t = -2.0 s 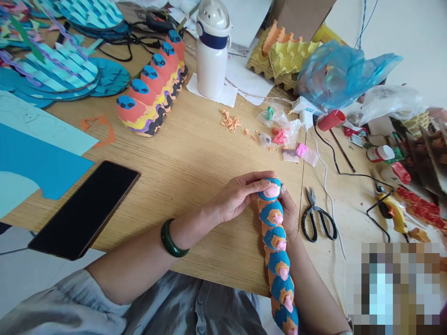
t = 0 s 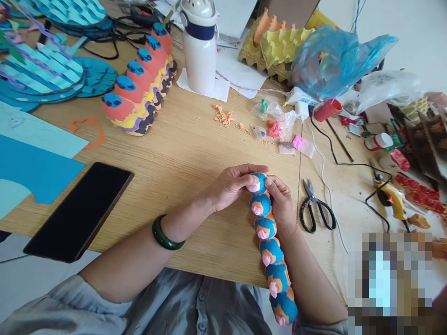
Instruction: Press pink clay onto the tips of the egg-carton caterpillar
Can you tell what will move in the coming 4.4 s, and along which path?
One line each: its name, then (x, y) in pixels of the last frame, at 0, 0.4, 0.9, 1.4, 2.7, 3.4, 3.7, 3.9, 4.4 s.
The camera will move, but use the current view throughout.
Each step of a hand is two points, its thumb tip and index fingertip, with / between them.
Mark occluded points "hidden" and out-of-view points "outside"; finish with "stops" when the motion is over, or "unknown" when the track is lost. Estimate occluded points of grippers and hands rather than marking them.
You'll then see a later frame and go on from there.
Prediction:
blue and orange egg-carton caterpillar with pink clay tips: (269, 245) (268, 243) (267, 243) (266, 242) (276, 243) (279, 245) (280, 246) (279, 244) (277, 247)
left hand: (262, 180)/(267, 171) (264, 180)/(267, 172) (267, 183)/(269, 171) (269, 186)/(273, 172) (268, 185)/(271, 168) (266, 178)/(272, 169) (265, 179)/(271, 168) (268, 182)/(273, 169) (266, 181)/(275, 165)

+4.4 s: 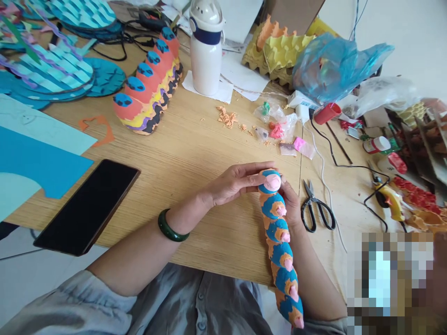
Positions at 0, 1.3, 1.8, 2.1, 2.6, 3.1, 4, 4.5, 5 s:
blue and orange egg-carton caterpillar with pink clay tips: (279, 244) (272, 238) (273, 240) (274, 242) (274, 241) (273, 240) (260, 230) (257, 211) (248, 203)
left hand: (270, 180)/(277, 164) (273, 186)/(274, 168) (273, 187)/(277, 171) (269, 176)/(273, 170) (267, 168)/(271, 170) (271, 181)/(276, 167) (268, 175)/(263, 158) (265, 172)/(262, 159) (250, 152)/(248, 153)
right hand: (278, 174)/(271, 179) (275, 173)/(270, 183) (276, 176)/(273, 188) (273, 177)/(271, 188) (271, 172)/(266, 180) (275, 172)/(268, 179) (270, 164)/(263, 172) (274, 158)/(266, 166) (264, 160)/(259, 157)

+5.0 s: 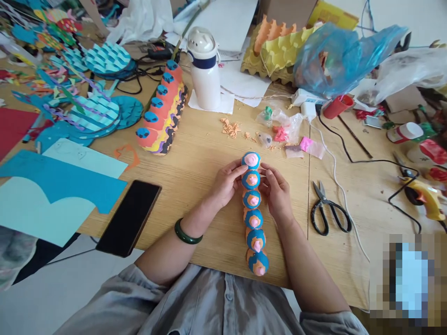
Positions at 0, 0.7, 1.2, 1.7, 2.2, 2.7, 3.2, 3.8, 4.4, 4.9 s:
left hand: (251, 164)/(251, 162) (260, 172)/(258, 157) (265, 176)/(262, 162) (262, 173)/(260, 162) (260, 172)/(257, 167) (268, 180)/(255, 165) (265, 177)/(260, 172) (256, 167)/(258, 174) (260, 174)/(261, 170) (266, 183)/(263, 159)
right hand: (266, 169)/(262, 165) (272, 169)/(265, 175) (267, 172)/(262, 183) (268, 172)/(264, 182) (263, 174)/(261, 185) (268, 174)/(262, 181) (267, 176)/(264, 186) stops

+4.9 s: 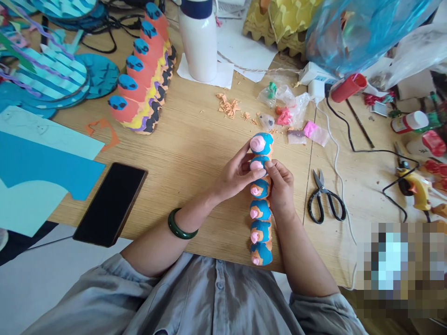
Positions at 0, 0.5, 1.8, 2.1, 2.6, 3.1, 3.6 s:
left hand: (268, 170)/(265, 143) (269, 174)/(264, 140) (268, 164)/(261, 151) (268, 163)/(260, 152) (269, 167)/(262, 151) stops
right hand: (266, 160)/(263, 173) (269, 158)/(264, 168) (267, 157)/(263, 168) (270, 156)/(265, 165) (270, 156)/(262, 165) (270, 155)/(261, 163) (267, 158)/(263, 170)

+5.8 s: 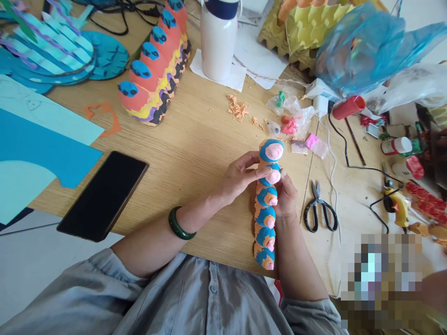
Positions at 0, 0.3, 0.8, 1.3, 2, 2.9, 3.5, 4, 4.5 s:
left hand: (275, 167)/(270, 162) (277, 172)/(273, 163) (274, 170)/(272, 165) (270, 171)/(269, 164) (268, 176)/(269, 163) (275, 180)/(270, 163) (269, 170)/(270, 165) (273, 172)/(271, 164) (279, 181)/(283, 161)

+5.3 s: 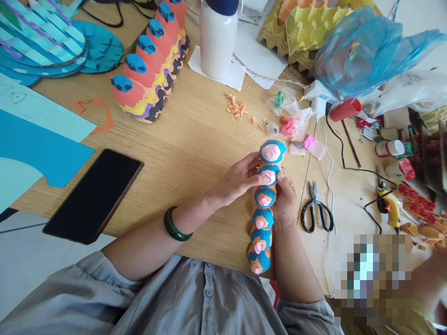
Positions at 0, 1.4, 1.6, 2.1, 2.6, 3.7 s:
blue and orange egg-carton caterpillar with pink clay tips: (264, 208) (270, 211) (273, 211) (270, 212) (271, 213) (261, 209)
left hand: (275, 177)/(275, 160) (279, 179)/(274, 166) (278, 180)/(274, 166) (277, 179)/(269, 166) (273, 166)/(272, 165) (273, 175)/(265, 162)

